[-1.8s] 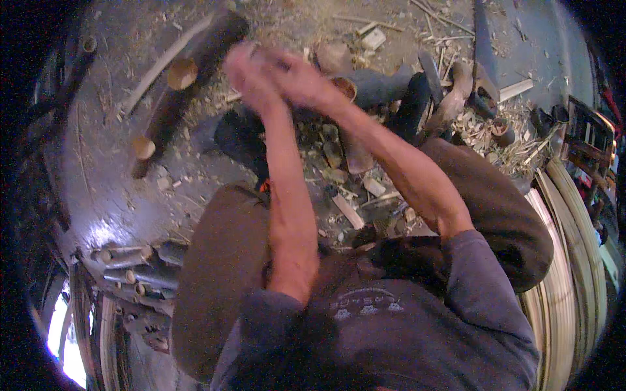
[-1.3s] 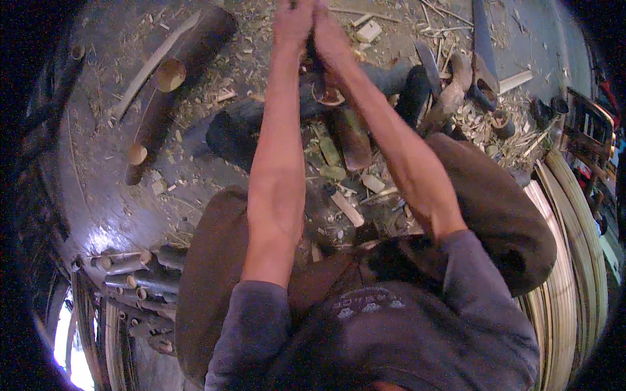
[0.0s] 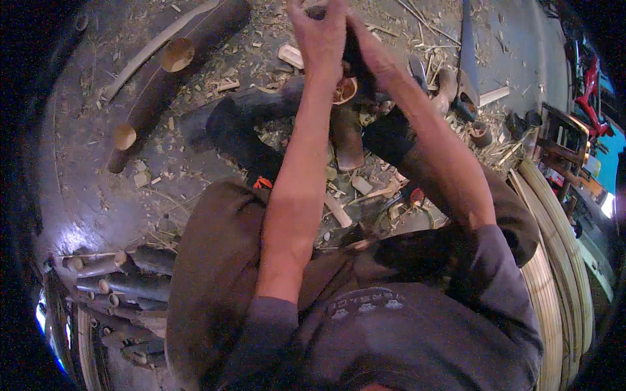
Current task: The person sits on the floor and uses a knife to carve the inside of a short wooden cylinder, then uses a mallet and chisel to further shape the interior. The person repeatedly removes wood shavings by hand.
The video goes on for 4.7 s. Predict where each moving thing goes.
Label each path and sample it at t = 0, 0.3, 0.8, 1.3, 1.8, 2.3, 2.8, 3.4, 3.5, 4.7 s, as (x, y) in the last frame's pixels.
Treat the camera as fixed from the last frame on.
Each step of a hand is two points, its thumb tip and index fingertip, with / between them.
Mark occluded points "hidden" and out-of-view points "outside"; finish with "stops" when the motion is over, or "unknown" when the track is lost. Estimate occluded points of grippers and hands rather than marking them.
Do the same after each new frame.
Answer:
dark curved carving knife: (350, 54) (348, 50) (381, 83) (312, 69) (338, 49) (357, 62) (317, 75) (396, 134) (382, 134) (375, 113)
left hand: outside/(321, 4) outside/(308, 2) (434, 59)/(426, 51) (288, 14)/(281, 20) (331, 4)/(343, 10) (396, 23)/(383, 24) (279, 65)/(275, 69) (417, 146)/(396, 122) (407, 148)/(385, 118) (401, 117)/(365, 117)
right hand: (345, 15)/(324, 32) (324, 14)/(312, 8) (422, 62)/(408, 46) (303, 29)/(289, 39) (341, 16)/(335, 20) (386, 31)/(359, 32) (306, 51)/(302, 46) (377, 144)/(410, 117) (367, 136)/(401, 112) (359, 121)/(366, 106)

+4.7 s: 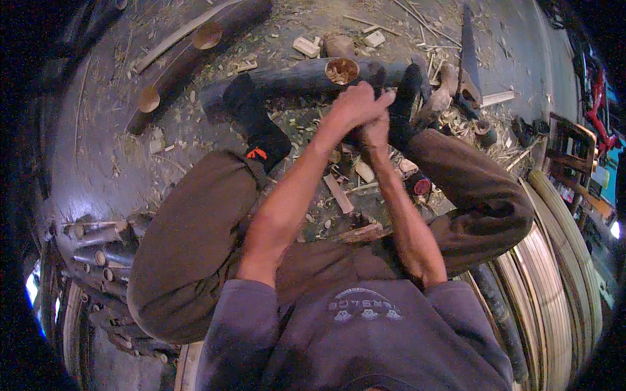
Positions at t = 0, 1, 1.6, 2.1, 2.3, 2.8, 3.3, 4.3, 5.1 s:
dark curved carving knife: (374, 96) (384, 74) (337, 94) (348, 97) (328, 86) (333, 98) (319, 75) (329, 90) (410, 71)
left hand: (396, 94)/(365, 101) (371, 52)/(378, 75) (353, 89)/(330, 103) (354, 89)/(336, 96) (344, 89)/(323, 93) (338, 84)/(325, 101) (331, 80)/(315, 76) (347, 88)/(318, 102) (311, 41)/(312, 46)
right hand: (360, 104)/(366, 92) (376, 84)/(372, 71) (332, 113)/(331, 93) (342, 120)/(339, 97) (311, 109)/(322, 87) (322, 114)/(330, 78) (299, 63)/(314, 67) (321, 101)/(334, 75) (425, 98)/(441, 55)

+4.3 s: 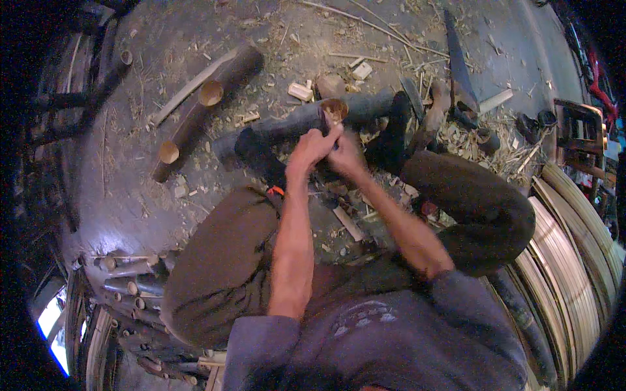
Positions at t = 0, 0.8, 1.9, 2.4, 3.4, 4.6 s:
dark curved carving knife: (328, 129) (386, 107) (346, 82) (378, 107) (299, 129) (313, 97)
left hand: (343, 126)/(322, 141) (303, 87)/(306, 91) (325, 34)/(332, 33) (414, 83)/(418, 82) (262, 108)/(267, 103) (276, 66)/(279, 68)
right hand: (322, 141)/(331, 114) (403, 130)/(411, 85) (330, 36)/(329, 46) (403, 85)/(391, 76) (275, 119)/(275, 109) (293, 72)/(292, 90)

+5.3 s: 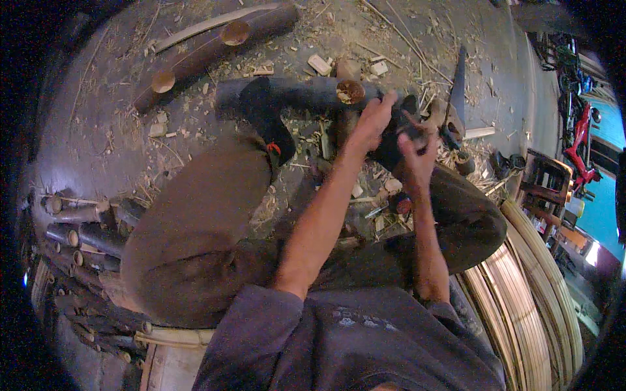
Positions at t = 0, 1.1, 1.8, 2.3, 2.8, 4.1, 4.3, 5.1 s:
dark curved carving knife: (403, 119) (378, 105) (379, 103) (371, 105) (321, 99) (356, 111) (369, 106) (315, 80)
left hand: (391, 93)/(391, 107) (375, 85)/(382, 101) (386, 93)/(377, 111) (369, 88)/(358, 105) (338, 100)/(317, 101) (372, 108)/(347, 113) (371, 90)/(367, 105) (308, 49)/(301, 59)
right hand: (403, 132)/(423, 114) (370, 114)/(372, 97) (375, 114)/(373, 104) (365, 119)/(358, 103) (302, 102)/(308, 94) (341, 111)/(357, 93) (363, 110)/(360, 92) (336, 70)/(350, 83)

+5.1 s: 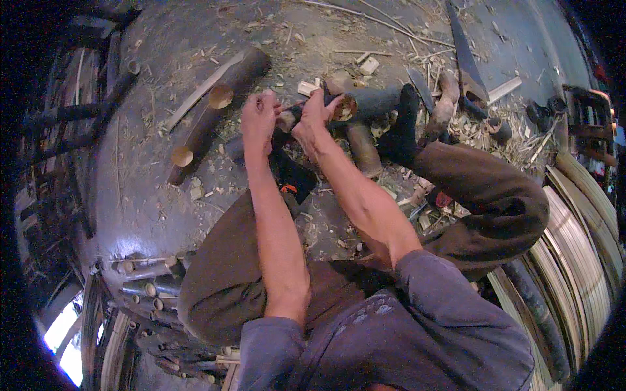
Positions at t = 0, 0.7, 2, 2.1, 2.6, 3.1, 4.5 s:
dark curved carving knife: (303, 109) (376, 155) (338, 79) (343, 78) (374, 93) (316, 93) (377, 101)
left hand: (274, 92)/(277, 100) (325, 112)/(308, 102) (298, 41)/(312, 45) (309, 33)/(324, 38) (406, 63)/(411, 68) (301, 40)/(309, 44) (404, 71)/(406, 72)
right hand: (316, 93)/(340, 95) (384, 186)/(380, 142) (308, 40)/(315, 56) (319, 35)/(326, 51) (396, 62)/(385, 61) (305, 42)/(312, 54) (392, 71)/(389, 73)

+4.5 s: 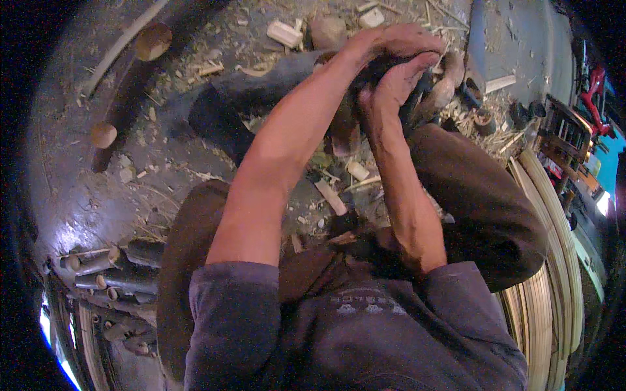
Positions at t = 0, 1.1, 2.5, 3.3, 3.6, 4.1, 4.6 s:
dark curved carving knife: (379, 66) (416, 103) (364, 93) (358, 95) (308, 90) (314, 108) (288, 64)
left hand: (426, 42)/(424, 41) (392, 69)/(405, 81) (389, 80)/(361, 96) (354, 70)/(340, 82) (332, 86)/(298, 96) (314, 79)/(301, 99) (309, 66)/(267, 77)
right hand: (427, 47)/(405, 37) (427, 131)/(447, 91) (359, 115)/(364, 79) (353, 114)/(339, 81) (293, 113)/(300, 84) (306, 132)/(307, 81) (254, 90)/(297, 61)

